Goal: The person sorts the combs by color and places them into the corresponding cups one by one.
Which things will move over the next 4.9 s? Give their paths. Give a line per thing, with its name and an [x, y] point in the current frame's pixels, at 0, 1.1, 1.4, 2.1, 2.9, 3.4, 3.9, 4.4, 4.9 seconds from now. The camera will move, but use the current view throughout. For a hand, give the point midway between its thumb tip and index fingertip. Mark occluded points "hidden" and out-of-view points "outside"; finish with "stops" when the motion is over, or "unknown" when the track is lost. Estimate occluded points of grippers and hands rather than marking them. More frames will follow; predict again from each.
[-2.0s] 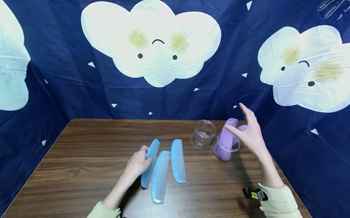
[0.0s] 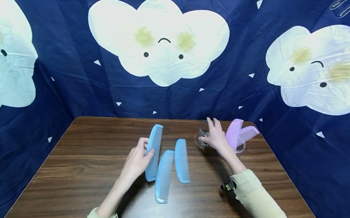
blue plastic comb: [154, 153] [156, 151] [157, 149] [160, 144] [166, 140] [174, 134] [186, 128] [193, 128] [193, 133]
clear plastic cup: [206, 134] [203, 137] [201, 139] [198, 144] [196, 148] [195, 150] stops
left hand: [147, 146] [148, 146] [150, 145] [153, 141] [159, 138] [166, 132] [179, 127] [186, 127] [186, 131]
right hand: [199, 127] [197, 132] [196, 134] [195, 140] [195, 145] [194, 148] stops

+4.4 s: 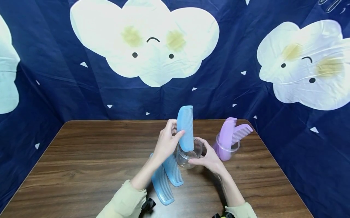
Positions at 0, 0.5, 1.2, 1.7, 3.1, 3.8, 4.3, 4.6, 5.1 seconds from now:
blue plastic comb: [186, 128] [187, 134] [187, 148] stops
left hand: [178, 128] [179, 132] [167, 133] [159, 135] [154, 157] [153, 160] stops

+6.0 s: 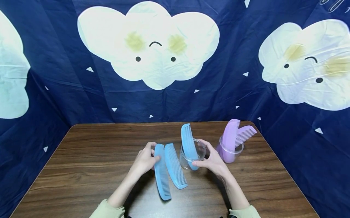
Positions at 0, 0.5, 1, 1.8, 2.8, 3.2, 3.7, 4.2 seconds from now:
blue plastic comb: [161, 172] [163, 163] [168, 155] [175, 142] [185, 130] [188, 131] [190, 138] [189, 146]
left hand: [153, 151] [154, 142] [160, 135] [166, 127] [176, 120] [179, 122] [183, 128] [183, 131]

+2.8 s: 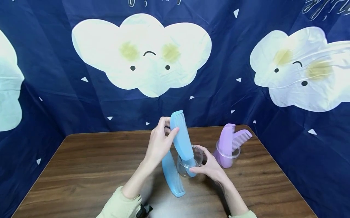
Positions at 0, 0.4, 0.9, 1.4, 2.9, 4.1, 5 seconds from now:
blue plastic comb: [181, 136] [184, 136] [187, 143] [186, 151] [185, 154] stops
left hand: [172, 125] [175, 127] [179, 133] [180, 137] [160, 147] [162, 154] [169, 164]

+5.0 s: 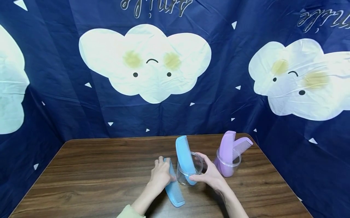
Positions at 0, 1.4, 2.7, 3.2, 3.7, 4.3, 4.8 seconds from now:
blue plastic comb: [172, 184] [170, 180] [164, 169] [163, 161] [164, 155] [168, 147] [174, 143]
left hand: [168, 170] [161, 166] [155, 152] [154, 145] [155, 139] [158, 135] [164, 135]

